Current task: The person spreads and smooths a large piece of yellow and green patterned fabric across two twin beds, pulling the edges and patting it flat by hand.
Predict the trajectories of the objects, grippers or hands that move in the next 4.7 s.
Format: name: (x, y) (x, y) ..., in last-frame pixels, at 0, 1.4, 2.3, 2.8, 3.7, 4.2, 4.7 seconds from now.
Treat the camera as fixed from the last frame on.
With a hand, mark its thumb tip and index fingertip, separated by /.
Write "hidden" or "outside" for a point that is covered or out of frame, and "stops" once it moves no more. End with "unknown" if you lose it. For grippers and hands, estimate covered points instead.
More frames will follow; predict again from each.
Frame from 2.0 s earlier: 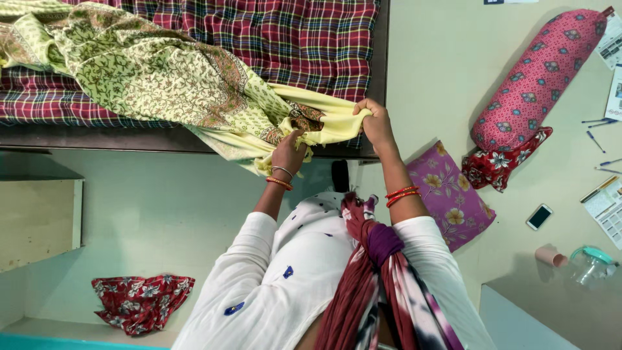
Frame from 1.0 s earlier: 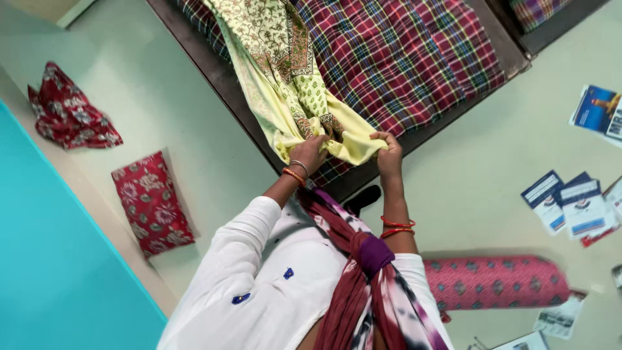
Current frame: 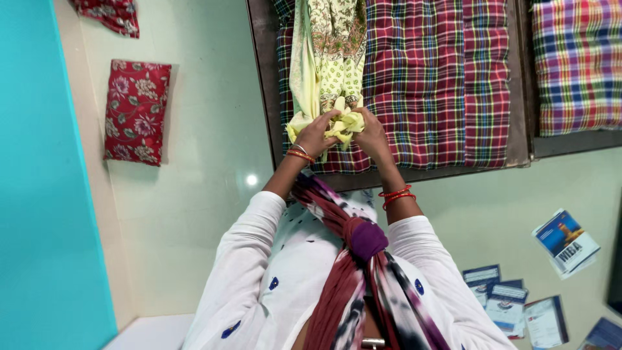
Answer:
yellow-green patterned bedsheet: (330, 53) (407, 116) (414, 109) (430, 93) (433, 104) (430, 99) (365, 93)
left hand: (338, 139)/(336, 116) (323, 180)/(323, 178) (431, 178)/(424, 164) (446, 182)/(445, 169) (446, 202)/(441, 196) (382, 192)/(375, 187) (332, 191)/(324, 182)
right hand: (350, 131)/(356, 114) (476, 177)/(466, 170) (475, 164)/(477, 146) (531, 161)/(524, 159) (483, 172)/(482, 169) (456, 141)/(455, 141) (313, 184)/(305, 170)

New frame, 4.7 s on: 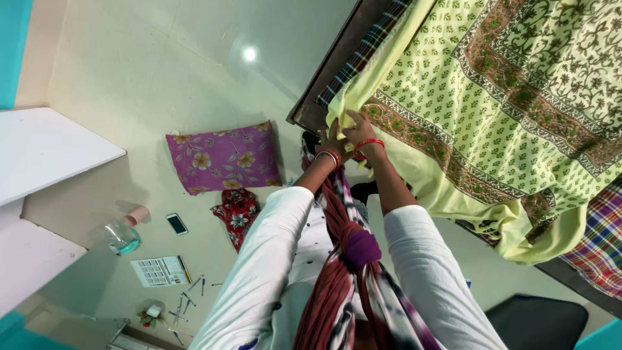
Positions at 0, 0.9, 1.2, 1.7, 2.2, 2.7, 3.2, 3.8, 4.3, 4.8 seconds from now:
yellow-green patterned bedsheet: (505, 97) (471, 131) (460, 135) (456, 133) (570, 33) stops
left hand: (350, 149)/(349, 134) (395, 168)/(397, 154) (426, 213)/(434, 201) (431, 225)/(437, 208) (408, 236)/(404, 227) (331, 177)/(328, 168) (210, 139)/(203, 133) (168, 45)/(164, 42) outside outside
right hand: (340, 129)/(343, 108) (424, 192)/(430, 180) (471, 234)/(482, 223) (484, 247)/(489, 235) (472, 252)/(473, 244) (390, 176)/(389, 166) (289, 103)/(286, 93) outside outside outside

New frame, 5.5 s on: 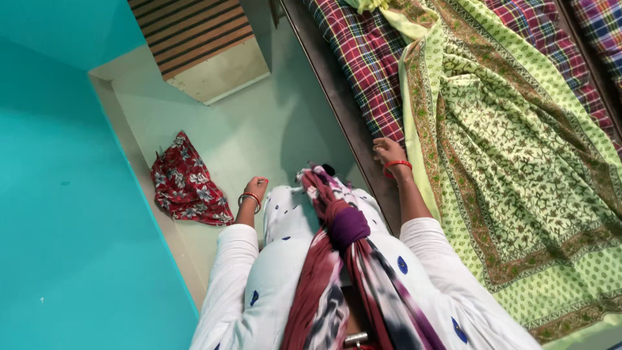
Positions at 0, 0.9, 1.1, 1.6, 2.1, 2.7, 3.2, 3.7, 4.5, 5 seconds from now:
yellow-green patterned bedsheet: (510, 156) (510, 156) (510, 156) (489, 49) outside outside outside outside outside (448, 63)
left hand: (272, 178)/(268, 177) (273, 58)/(272, 58) (295, 34)/(294, 33) (363, 0)/outside outside outside outside outside outside (318, 10)/(324, 10)
right hand: (379, 150)/(376, 141) (366, 55)/(366, 51) (369, 45)/(370, 41) (368, 20)/(369, 11) outside outside outside outside (354, 2)/outside (342, 18)/(346, 6)

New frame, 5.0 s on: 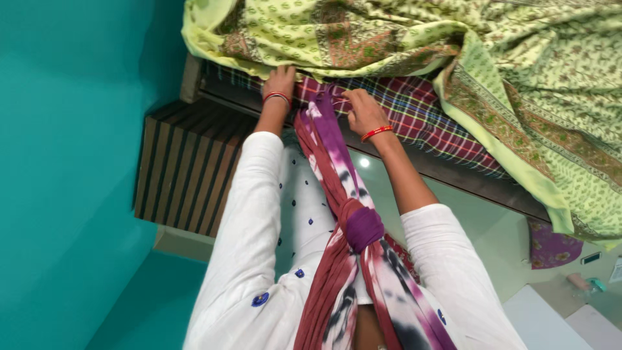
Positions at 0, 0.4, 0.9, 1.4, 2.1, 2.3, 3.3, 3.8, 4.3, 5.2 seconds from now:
yellow-green patterned bedsheet: (505, 53) (512, 60) (501, 71) (423, 55) (366, 62) (372, 75) (424, 100) (452, 98) (500, 75) (533, 46)
left hand: (290, 79)/(294, 72) (311, 97)/(321, 79) (306, 65)/(309, 59) (216, 66)/(220, 60) (62, 72)/(71, 68) (58, 67)/(62, 59) (332, 150)/(334, 141) (348, 167)/(345, 149) (381, 142)/(376, 130) outside
right hand: (353, 112)/(347, 94) (368, 133)/(366, 116) (357, 135)/(356, 120) (334, 108)/(336, 79) (346, 111)/(345, 105) (398, 135)/(400, 129) (479, 176)/(481, 173) (402, 207)/(401, 196) (453, 158)/(454, 146) (579, 4)/outside

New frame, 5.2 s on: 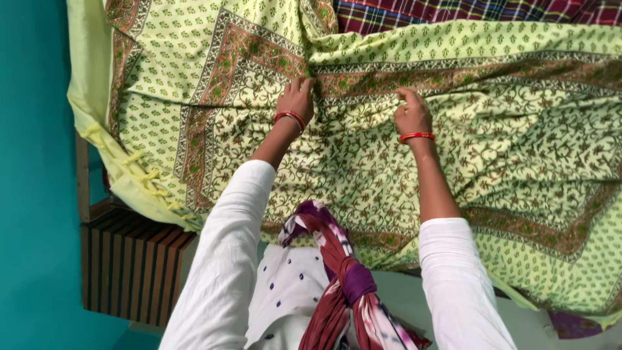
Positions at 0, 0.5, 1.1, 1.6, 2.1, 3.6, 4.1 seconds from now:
yellow-green patterned bedsheet: (360, 151) (362, 120) (373, 72) (379, 81) (388, 109) (379, 219) (408, 204)
left hand: (311, 99)/(314, 80) (305, 24)/(308, 5) outside (351, 15)/outside (319, 149)/(309, 123) (399, 303)/(409, 287) (416, 284)/(414, 262)
right hand: (401, 106)/(399, 90) (433, 49)/(434, 48) outside (371, 97)/(391, 66) (359, 141)/(372, 114) (435, 338)/(455, 325) (447, 292)/(454, 277)

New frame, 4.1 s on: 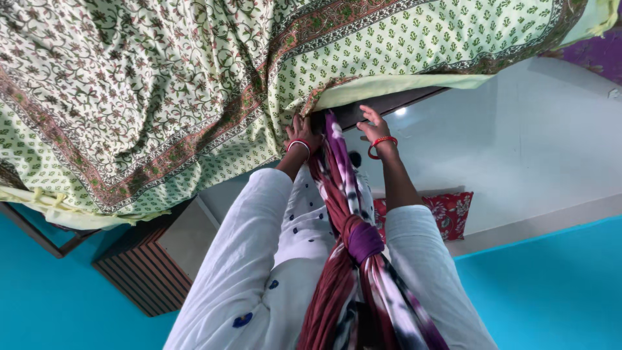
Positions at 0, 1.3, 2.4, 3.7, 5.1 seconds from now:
yellow-green patterned bedsheet: (214, 63) outside stops
left hand: (321, 138)/(310, 118) (463, 128)/(453, 118) outside outside outside
right hand: (358, 126)/(363, 107) (545, 136)/(543, 120) outside outside outside

